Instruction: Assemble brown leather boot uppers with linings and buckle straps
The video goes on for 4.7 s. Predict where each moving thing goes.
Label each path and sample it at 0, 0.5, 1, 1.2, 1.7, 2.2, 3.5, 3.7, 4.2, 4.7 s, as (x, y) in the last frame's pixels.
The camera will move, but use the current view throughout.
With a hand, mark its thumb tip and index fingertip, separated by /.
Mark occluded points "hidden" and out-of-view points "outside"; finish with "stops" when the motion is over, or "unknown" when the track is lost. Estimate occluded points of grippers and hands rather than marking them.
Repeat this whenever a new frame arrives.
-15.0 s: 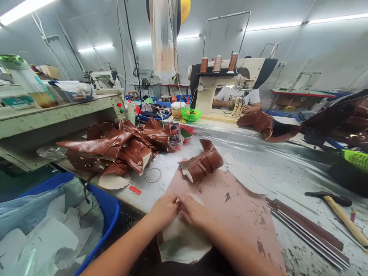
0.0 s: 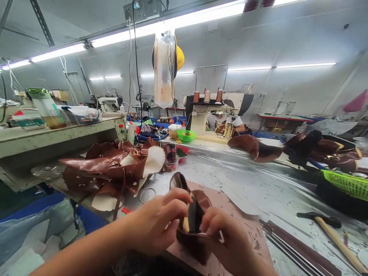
brown leather boot shaft with black lining: (194, 221) (218, 239) (222, 243) (221, 246) (217, 237) (215, 232) (212, 231) (218, 230) (225, 230) (233, 235)
left hand: (172, 223)/(187, 219) (224, 242)/(234, 256) (225, 233)/(226, 237) (227, 241)/(224, 247) (216, 223)/(223, 233) (203, 232)/(209, 237) (216, 220)/(216, 218) (216, 220)/(218, 217) (220, 214)/(215, 210) (231, 219)/(224, 222)
right hand: (201, 232)/(210, 239) (252, 253)/(249, 264) (255, 254)/(254, 266) (250, 252)/(250, 262) (242, 245)/(250, 256) (239, 238)/(244, 250) (233, 213)/(245, 225) (234, 239)/(230, 226) (237, 221)/(222, 219) (239, 224)/(244, 214)

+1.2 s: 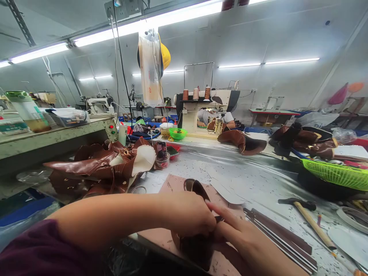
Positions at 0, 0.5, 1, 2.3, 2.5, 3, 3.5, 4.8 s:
brown leather boot shaft with black lining: (195, 234) (193, 226) (191, 222) (188, 221) (193, 219) (196, 219) (203, 222) (223, 241)
left hand: (202, 229)/(198, 235) (192, 214)/(199, 222) (180, 223)/(186, 227) (193, 211)/(193, 210) (192, 211)/(194, 207) (192, 205)/(189, 201) (203, 208)/(198, 211) (231, 242)/(233, 238)
right hand: (219, 236)/(219, 245) (214, 231)/(219, 240) (212, 226)/(215, 235) (206, 203)/(218, 213) (204, 226)/(204, 215) (206, 209)/(196, 209) (207, 211)/(215, 203) (241, 244)/(261, 249)

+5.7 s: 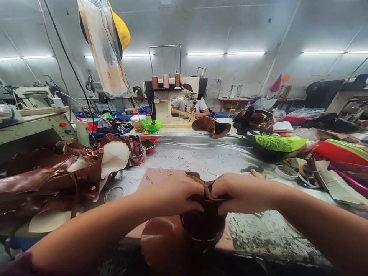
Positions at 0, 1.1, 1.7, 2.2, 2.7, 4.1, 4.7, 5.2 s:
brown leather boot shaft with black lining: (195, 222) (201, 223) (190, 216) (186, 211) (182, 209) (188, 197) (180, 190) (191, 203)
left hand: (199, 210)/(201, 204) (192, 194)/(190, 193) (192, 192)/(187, 187) (187, 183)/(184, 178) (188, 177)/(179, 175) (159, 217)/(159, 222) (160, 162)/(161, 167) (149, 192)/(152, 198)
right hand: (226, 213)/(228, 212) (210, 202)/(215, 199) (204, 195)/(208, 192) (198, 191)/(205, 188) (194, 183)/(204, 186) (205, 196)/(213, 204) (182, 192)/(178, 187) (211, 182)/(211, 189)

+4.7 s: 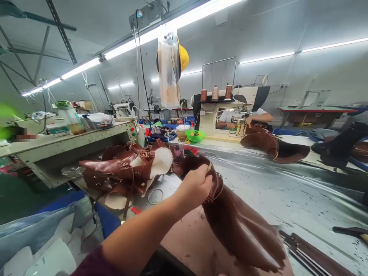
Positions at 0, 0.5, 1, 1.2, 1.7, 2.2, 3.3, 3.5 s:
brown leather boot shaft with black lining: (233, 219) (241, 237) (231, 235) (223, 228) (222, 222) (218, 223) (212, 216) (212, 216)
left hand: (210, 176)/(210, 182) (192, 202)/(192, 209) (201, 240)/(210, 233) (203, 246)/(213, 228) (190, 274)/(204, 242) (192, 229)/(196, 223) (187, 211)/(191, 203) (188, 211)/(192, 205)
right hand: (229, 217)/(224, 208) (277, 222)/(275, 232) (254, 227)/(245, 227) (247, 220)/(240, 217) (266, 234)/(263, 231) (235, 243)/(229, 240) (235, 242)/(233, 241) (230, 237)/(237, 241)

